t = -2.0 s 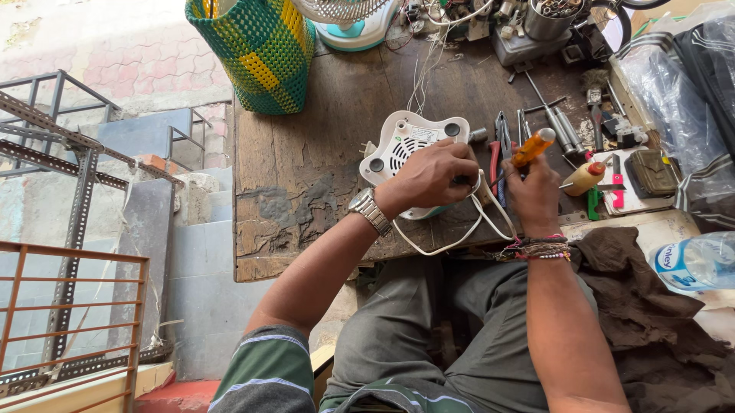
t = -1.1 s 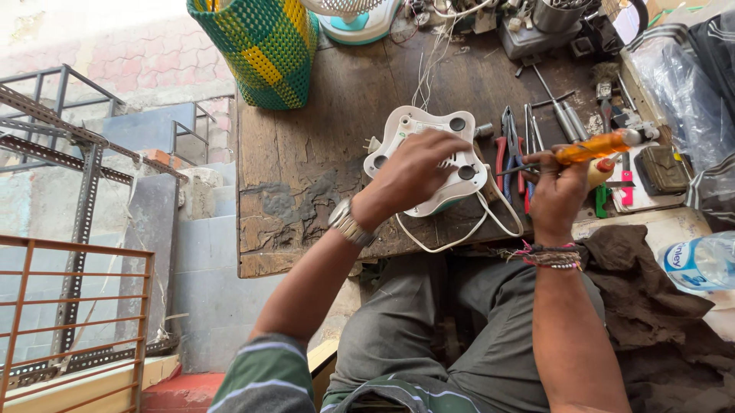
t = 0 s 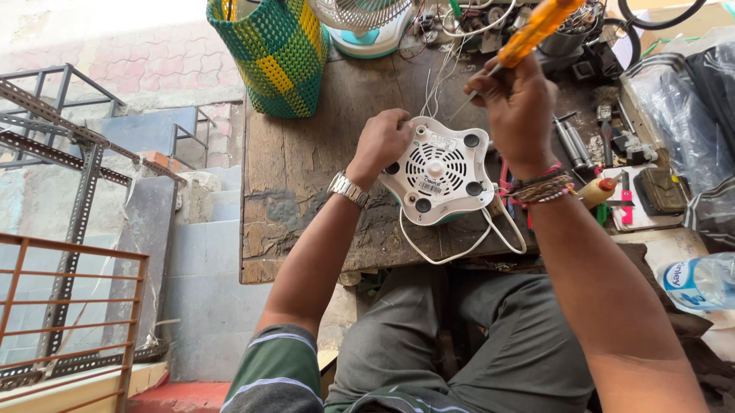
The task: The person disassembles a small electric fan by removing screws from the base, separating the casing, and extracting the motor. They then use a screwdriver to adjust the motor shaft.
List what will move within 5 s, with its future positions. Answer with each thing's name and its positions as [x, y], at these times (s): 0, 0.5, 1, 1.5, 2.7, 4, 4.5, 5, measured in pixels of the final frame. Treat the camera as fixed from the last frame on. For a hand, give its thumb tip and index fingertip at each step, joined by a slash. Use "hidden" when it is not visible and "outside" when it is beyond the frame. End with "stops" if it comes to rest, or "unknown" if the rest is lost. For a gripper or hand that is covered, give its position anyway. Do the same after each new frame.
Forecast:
orange-handled screwdriver: [505, 60] [462, 62] [460, 63] [457, 64] [449, 63] [377, 111] [376, 105] [522, 82]
left hand: [414, 122]/[409, 116] [418, 117]/[420, 119] [417, 119]/[419, 120] [418, 117]/[419, 120] [418, 121]/[418, 121] [407, 105]/[412, 111] [404, 111]/[409, 108] [415, 115]/[416, 117]
right hand: [477, 73]/[487, 62] [445, 76]/[454, 69] [444, 78]/[452, 70] [438, 79]/[450, 71] [436, 85]/[440, 70] [372, 143]/[382, 129] [369, 147]/[379, 128] [475, 106]/[473, 97]

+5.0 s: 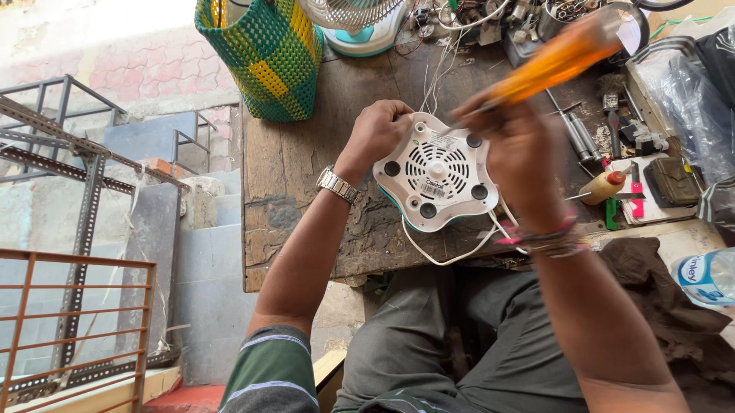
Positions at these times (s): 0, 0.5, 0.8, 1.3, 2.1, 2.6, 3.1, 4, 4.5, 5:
orange-handled screwdriver: [523, 84] [545, 72] [525, 74] [529, 69] [506, 72] [524, 73] [632, 130] [511, 176] [525, 195] [525, 195]
white star-shaped vented base cover: [436, 172] [434, 170] [435, 170] [436, 169] [435, 169] [435, 169] [421, 134] [310, 194] [316, 202] [316, 202]
left hand: [413, 117]/[413, 119] [410, 119]/[413, 121] [409, 120]/[414, 122] [411, 119]/[414, 123] [411, 118]/[415, 121] [413, 116]/[415, 115] [384, 85]/[390, 83] [268, 187]/[271, 185] [345, 226]/[332, 213] [390, 239]/[384, 229]
right hand: [473, 111]/[471, 101] [510, 100]/[515, 91] [501, 101]/[502, 94] [499, 99]/[504, 94] [482, 104]/[489, 93] [499, 100]/[502, 85] [548, 99]/[559, 92] [518, 170]/[505, 164] [557, 158]/[542, 156] [576, 379]/[564, 368]

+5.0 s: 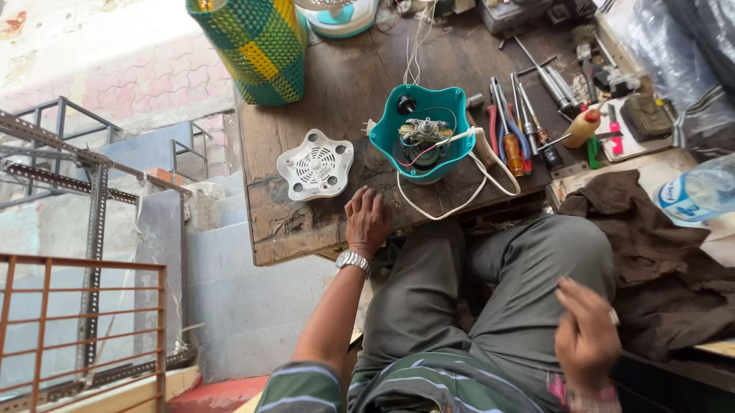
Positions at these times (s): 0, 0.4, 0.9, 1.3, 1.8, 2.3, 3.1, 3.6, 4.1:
left hand: [388, 202]/[381, 193] [387, 206]/[383, 193] [372, 339]/[370, 333] [371, 316]/[367, 320] [371, 284]/[367, 302] [411, 276]/[398, 275] [395, 234]/[377, 235] [395, 233]/[381, 233] [390, 244]/[378, 245]
right hand: [573, 300]/[560, 290] [565, 355]/[562, 346] [665, 296]/[666, 287] [622, 284]/[625, 277] [568, 299]/[571, 295] [559, 303]/[562, 300] [525, 160]/[536, 136] [591, 158]/[625, 129] [617, 141]/[666, 108]

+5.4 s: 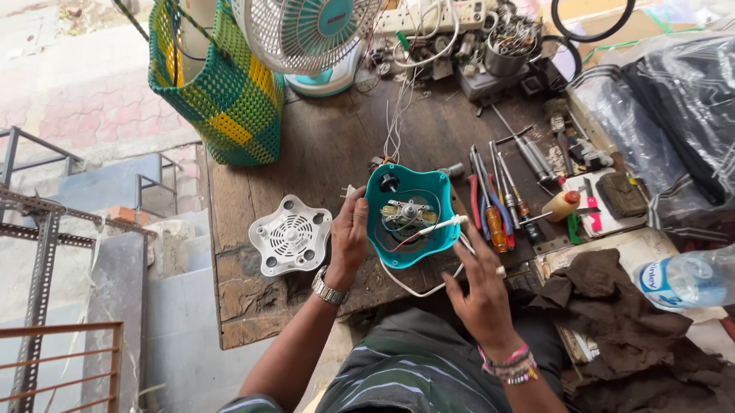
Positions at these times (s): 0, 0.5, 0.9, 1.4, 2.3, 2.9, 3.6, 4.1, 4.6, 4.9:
teal plastic casing with power cord: [411, 213] [411, 207] [427, 224] [432, 229] [441, 219] [441, 216] [440, 216] [433, 211] stops
metal-framed electric motor: [408, 216] [408, 216] [408, 216] [408, 216] [408, 216] [442, 218] [461, 203] [412, 193] [362, 234] [385, 248]
left hand: [363, 202]/[365, 188] [366, 193]/[368, 185] [386, 200]/[387, 194] [387, 202]/[390, 191] [419, 209]/[424, 190] [427, 232]/[420, 210] [441, 209]/[436, 185] [363, 176]/[349, 160] [358, 209]/[348, 217] [371, 187]/[367, 181]
right hand: [446, 277]/[456, 243] [465, 316]/[473, 287] [469, 275]/[467, 232] [447, 279]/[459, 242] [480, 269]/[502, 235] [462, 266]/[464, 238] [461, 260]/[470, 241] stops

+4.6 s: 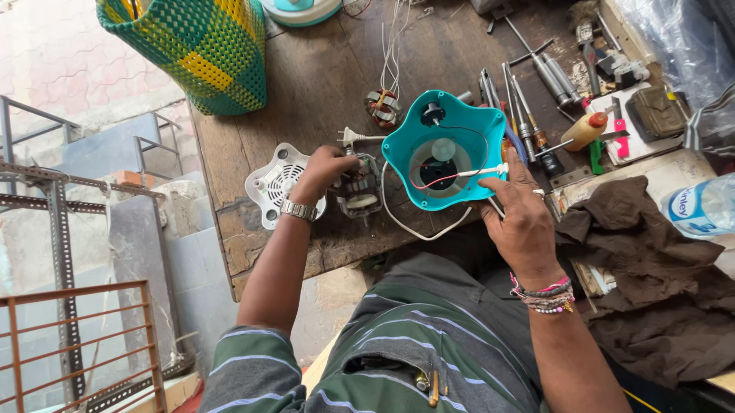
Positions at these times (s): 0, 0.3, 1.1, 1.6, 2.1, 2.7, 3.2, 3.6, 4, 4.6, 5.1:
small translucent white plastic cap: [443, 149] [443, 149] hidden hidden hidden hidden hidden hidden hidden [360, 140] [359, 144]
left hand: [358, 163]/[350, 172] [368, 135]/[363, 129] [442, 169]/[441, 164] [441, 165]/[437, 163] [441, 170]/[438, 167] [441, 175]/[438, 170] [443, 171]/[439, 166] [436, 172]/[436, 164] [441, 168]/[435, 167] [347, 133]/[355, 122] [390, 156]/[382, 115]

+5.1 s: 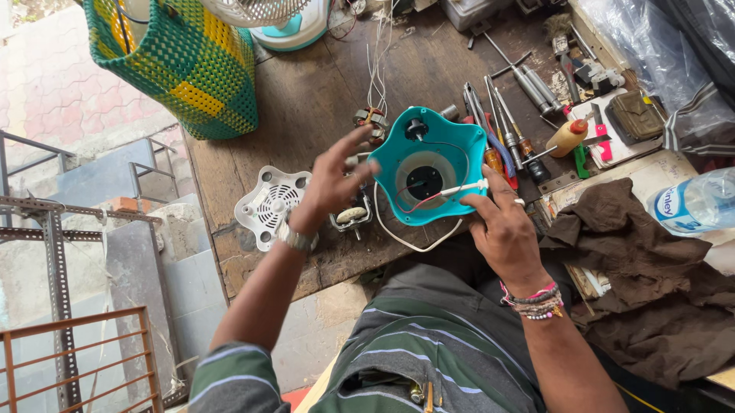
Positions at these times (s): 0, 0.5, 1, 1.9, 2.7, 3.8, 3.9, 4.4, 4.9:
left hand: [377, 168]/[368, 128] [420, 238]/[412, 216] [432, 171]/[418, 163] [396, 136]/[396, 126] [372, 236]/[335, 206] [421, 260]/[402, 213] [419, 262]/[403, 214] [421, 261]/[407, 216] [424, 263]/[409, 222]
right hand: [475, 218]/[466, 198] [472, 221]/[466, 201] [465, 217]/[459, 195] [463, 224]/[470, 185] [514, 230]/[523, 224] [454, 344]/[470, 341] [459, 344]/[476, 338] [568, 261]/[575, 248] [592, 304]/[609, 293]

